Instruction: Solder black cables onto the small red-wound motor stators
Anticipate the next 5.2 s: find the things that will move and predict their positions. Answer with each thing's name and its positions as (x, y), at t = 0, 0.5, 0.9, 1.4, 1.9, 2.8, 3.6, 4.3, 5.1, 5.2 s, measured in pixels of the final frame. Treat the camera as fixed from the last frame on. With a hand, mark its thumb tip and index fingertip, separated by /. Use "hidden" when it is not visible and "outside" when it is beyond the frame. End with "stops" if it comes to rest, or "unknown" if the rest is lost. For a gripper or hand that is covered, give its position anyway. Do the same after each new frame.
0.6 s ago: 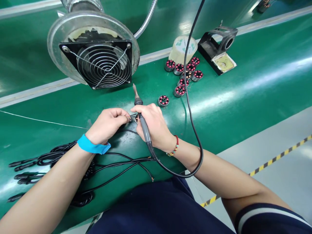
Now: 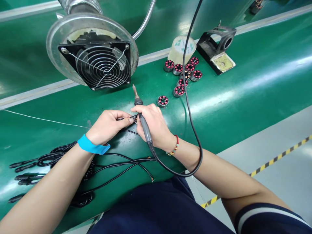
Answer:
grey soldering iron: (144, 124) (143, 121) (149, 117) (150, 116) (152, 115) (160, 110) (155, 110) (142, 119) (144, 122) (143, 122)
thin silver solder wire: (49, 121) (44, 121) (14, 119) hidden outside outside outside outside (26, 112) (24, 114)
red-wound motor stator: (136, 119) (138, 118) (140, 118) (145, 113) (147, 110) (101, 99) stops
red-wound motor stator: (163, 101) (163, 101) (163, 101) (163, 101) (163, 101) hidden (146, 111) (137, 118) (136, 120) (135, 121)
bundled black cable: (61, 151) (58, 153) (53, 155) (50, 156) (73, 150) (14, 122) stops
left hand: (135, 120)/(133, 122) (129, 116)/(130, 122) (125, 111)/(128, 115) (59, 86)/(70, 92) (64, 153)/(67, 152) (43, 131)/(53, 129) (121, 125)/(128, 123) (132, 117)/(130, 126) (130, 122)/(128, 129) (125, 118)/(124, 124)
right hand: (140, 121)/(130, 111) (138, 119)/(129, 108) (144, 117)/(134, 102) (142, 118)/(137, 104) (142, 116)/(140, 102) (148, 106)/(145, 97) (147, 116)/(141, 102) (133, 126)/(129, 107) (136, 126)/(129, 109) (136, 127)/(128, 111)

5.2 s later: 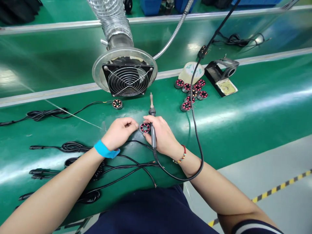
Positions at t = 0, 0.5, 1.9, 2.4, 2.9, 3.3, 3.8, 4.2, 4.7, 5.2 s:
grey soldering iron: (153, 130) (151, 133) (166, 127) (166, 128) (163, 129) (166, 129) (163, 130) (159, 130) (176, 135) (178, 137)
thin silver solder wire: (63, 110) (57, 113) (65, 110) (64, 111) (56, 113) (58, 111) (58, 108) (63, 110) (72, 115) (79, 119)
red-wound motor stator: (145, 127) (143, 131) (151, 128) (150, 124) (150, 124) (150, 124) (150, 124) (147, 128) stops
bundled black cable: (74, 147) (74, 147) (76, 146) (75, 146) (76, 146) (75, 146) (66, 147) (62, 146) stops
left hand: (138, 124)/(136, 129) (137, 122)/(132, 125) (147, 135)/(148, 141) (145, 129)/(145, 130) (144, 124)/(137, 122) (147, 127)/(143, 125) (144, 131)/(140, 134) (139, 129)/(137, 132) (137, 128)/(136, 131) (136, 129)/(136, 131)
right hand: (145, 133)/(141, 118) (145, 136)/(139, 122) (153, 128)/(156, 113) (150, 130)/(155, 115) (148, 132)/(153, 115) (149, 131)/(156, 114) (150, 130)/(152, 116) (152, 128)/(148, 115) (160, 128)/(161, 130) (160, 129)/(162, 134)

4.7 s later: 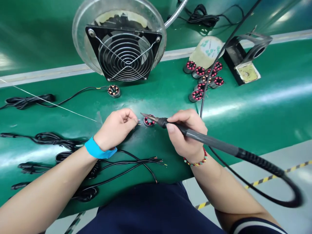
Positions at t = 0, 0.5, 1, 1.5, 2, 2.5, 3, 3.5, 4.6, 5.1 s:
grey soldering iron: (188, 132) (190, 135) (180, 126) (156, 125) (157, 126) (157, 124) (159, 125) (154, 128) (198, 139) (185, 131)
thin silver solder wire: (51, 103) (63, 108) (62, 108) (57, 107) (46, 101) (41, 85) (45, 82) (45, 99) (66, 103) (66, 104)
bundled black cable: (50, 138) (55, 138) (55, 138) (50, 140) (48, 142) (45, 145) (44, 145) (41, 145) (53, 141) (53, 141)
right hand: (166, 122)/(167, 125) (166, 124)/(168, 129) (160, 122)/(160, 112) (146, 119)/(138, 108) (147, 123)/(140, 109) (146, 124)/(140, 109) (145, 125)/(141, 110) (146, 126)/(137, 112) (170, 129)/(168, 132) (164, 125)/(162, 117)

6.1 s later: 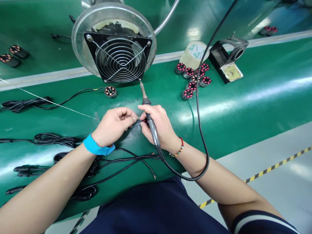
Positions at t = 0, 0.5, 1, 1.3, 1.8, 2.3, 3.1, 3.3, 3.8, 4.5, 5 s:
grey soldering iron: (151, 122) (154, 121) (155, 120) (150, 122) (153, 122) (188, 127) (186, 128) (176, 122) (153, 124) (151, 122) (148, 123)
thin silver solder wire: (51, 103) (48, 90) (53, 85) (51, 92) (58, 96) (65, 101) (67, 103) (66, 102) (62, 100) (48, 101) (52, 102)
left hand: (138, 118)/(136, 120) (136, 118)/(135, 120) (135, 119)/(139, 123) (132, 120)/(135, 123) (133, 122)/(135, 124) (134, 123)/(135, 126) (134, 122)/(135, 125) (134, 122)/(135, 125) (133, 123)/(135, 125) (135, 119)/(133, 123) (134, 117)/(130, 124)
right hand: (144, 121)/(136, 107) (143, 120)/(138, 107) (143, 120)/(138, 107) (143, 121)/(135, 108) (144, 119)/(136, 106) (164, 121)/(159, 121) (164, 122)/(158, 124) (157, 118)/(153, 108) (143, 121)/(136, 113) (143, 123)/(137, 110) (141, 123)/(133, 111)

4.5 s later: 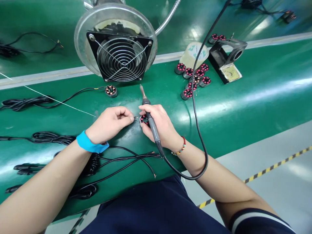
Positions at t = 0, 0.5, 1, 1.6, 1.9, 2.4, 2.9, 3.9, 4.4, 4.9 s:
grey soldering iron: (151, 122) (148, 122) (151, 120) (171, 123) (173, 121) (169, 104) (162, 110) (162, 122) (159, 135) (162, 125)
red-wound motor stator: (111, 91) (111, 91) (111, 91) (107, 89) (62, 57) (14, 51) outside stops
red-wound motor stator: (144, 120) (143, 119) (139, 119) (108, 95) (62, 49) (15, 48) outside stops
bundled black cable: (24, 103) (24, 103) (24, 103) (24, 103) (17, 104) (30, 82) outside hidden hidden hidden
bundled black cable: (48, 137) (50, 137) (18, 145) outside (14, 123) (31, 90) (50, 89) hidden hidden hidden
bundled black cable: (61, 155) (61, 155) (61, 155) (61, 155) (61, 155) (61, 155) (61, 155) (61, 155) (74, 158) (81, 160)
left hand: (135, 118)/(133, 122) (135, 116)/(131, 123) (127, 115)/(128, 120) (116, 102)/(110, 93) (83, 67)/(76, 63) (96, 43)/(89, 33) (60, 104)/(58, 96) (118, 127)/(118, 134) (138, 133)/(134, 144) (65, 170)/(78, 151)
right hand: (144, 122)/(137, 109) (142, 122)/(134, 110) (144, 118)/(137, 106) (159, 115)/(153, 100) (162, 115)/(157, 100) (164, 102)/(157, 94) (154, 110)/(148, 101) (150, 118)/(143, 108) (145, 131)/(136, 124) (149, 122)/(143, 112)

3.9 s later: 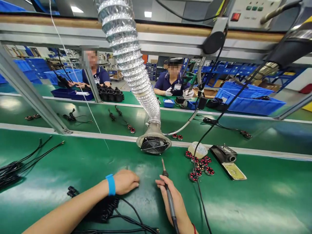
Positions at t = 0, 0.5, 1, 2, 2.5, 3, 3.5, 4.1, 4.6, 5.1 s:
grey soldering iron: (169, 194) (164, 203) (168, 196) (215, 204) (189, 182) (166, 184) (158, 190) (161, 191) stops
thin silver solder wire: (85, 98) (106, 139) (72, 145) (114, 144) (114, 147) (119, 152) (118, 149) (121, 154) (117, 152) (117, 151)
red-wound motor stator: (194, 176) (194, 176) (194, 176) (194, 176) (177, 179) (160, 181) (154, 187) stops
bundled black cable: (107, 203) (104, 203) (102, 202) (101, 180) stops
left hand: (138, 184)/(135, 190) (151, 195)/(145, 205) (91, 205)/(103, 193) (139, 190)/(140, 190) (136, 200)/(138, 202) (147, 192)/(146, 196) (152, 184)/(146, 187) (155, 184)/(147, 187) (153, 174)/(147, 179) (153, 176)/(147, 179)
right hand: (161, 186)/(158, 176) (156, 195)/(152, 186) (160, 189)/(158, 179) (204, 194)/(200, 185) (183, 177)/(182, 170) (166, 187)/(158, 172) (148, 193)/(151, 177) (151, 190)/(153, 176) stops

